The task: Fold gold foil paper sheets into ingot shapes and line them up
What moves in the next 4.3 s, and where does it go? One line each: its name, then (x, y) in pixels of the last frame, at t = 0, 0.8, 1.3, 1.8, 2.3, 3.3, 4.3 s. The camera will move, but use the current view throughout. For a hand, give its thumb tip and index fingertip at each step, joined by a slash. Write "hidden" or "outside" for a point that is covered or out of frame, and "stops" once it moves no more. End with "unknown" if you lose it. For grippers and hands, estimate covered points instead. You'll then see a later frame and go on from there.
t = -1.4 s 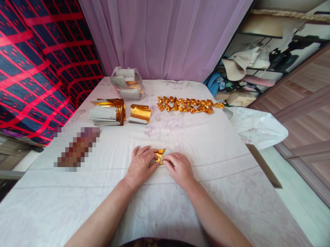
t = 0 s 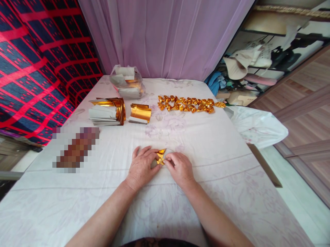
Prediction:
right hand: (166, 159)/(166, 161) (166, 158)/(166, 160) (166, 160)/(165, 160) (171, 159)/(167, 160) (166, 161)/(166, 160) (173, 161)/(167, 161) (175, 160)/(169, 156)

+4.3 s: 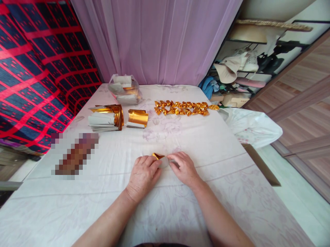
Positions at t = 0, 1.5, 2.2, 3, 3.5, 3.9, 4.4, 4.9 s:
gold foil paper ingot: (160, 158) (154, 161) stops
left hand: (158, 168)/(160, 163) (151, 174)/(151, 172) (149, 174)/(155, 167) stops
right hand: (172, 162)/(166, 159) (160, 169)/(158, 170) (160, 164)/(159, 166) (164, 165)/(159, 166) (165, 171)/(158, 167) stops

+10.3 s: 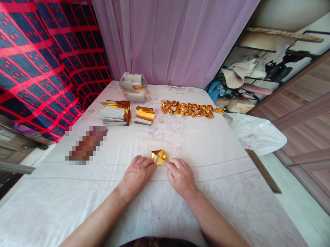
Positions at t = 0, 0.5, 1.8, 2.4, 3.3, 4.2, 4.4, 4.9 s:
left hand: (153, 171)/(157, 167) (155, 170)/(158, 168) (153, 164)/(156, 162) (152, 161)/(157, 161) (155, 159)/(155, 159) (155, 156)/(154, 156) (156, 156)/(158, 154) (158, 156)/(159, 154)
right hand: (171, 168)/(164, 163) (168, 167)/(161, 163) (167, 165)/(162, 162) (169, 166)/(161, 161) (167, 158)/(165, 159) (168, 157)/(164, 155) stops

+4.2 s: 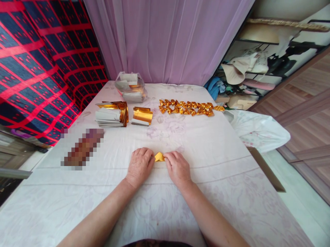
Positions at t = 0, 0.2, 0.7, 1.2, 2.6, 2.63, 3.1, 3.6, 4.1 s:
gold foil paper ingot: (159, 157) (159, 158) (161, 158) (161, 158) (160, 157) (159, 157) (158, 154) (158, 141) (161, 143)
left hand: (153, 158)/(153, 158) (154, 158)/(157, 156) (156, 158)/(157, 156) (157, 157)/(156, 157) (155, 159)/(158, 155) (155, 159)/(158, 155) (154, 156)/(158, 154) (151, 142)/(155, 139) (153, 142)/(154, 144)
right hand: (167, 159)/(163, 157) (166, 160)/(160, 155) (167, 161)/(161, 156) (169, 168)/(164, 159) (166, 160)/(165, 161) (166, 160)/(165, 160) (166, 152)/(166, 154) (165, 143)/(162, 143) (168, 143)/(164, 142)

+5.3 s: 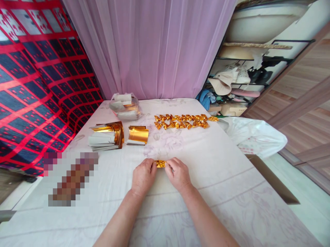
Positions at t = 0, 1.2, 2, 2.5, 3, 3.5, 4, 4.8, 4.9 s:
gold foil paper ingot: (161, 164) (161, 163) (152, 124) (149, 117) stops
left hand: (153, 164)/(154, 166) (152, 163)/(153, 163) (128, 150)/(134, 151) (129, 150)/(136, 152) (129, 150)/(135, 152) (130, 149)/(136, 152) (129, 149)/(136, 151) (127, 149)/(132, 151) (125, 150)/(131, 151)
right hand: (168, 162)/(166, 168) (169, 162)/(166, 164) (156, 127)/(155, 132) (151, 119)/(153, 121) (158, 117)/(155, 116) (150, 123)/(149, 123) (160, 117)/(158, 117) (162, 143)/(157, 140) (157, 136)/(153, 133)

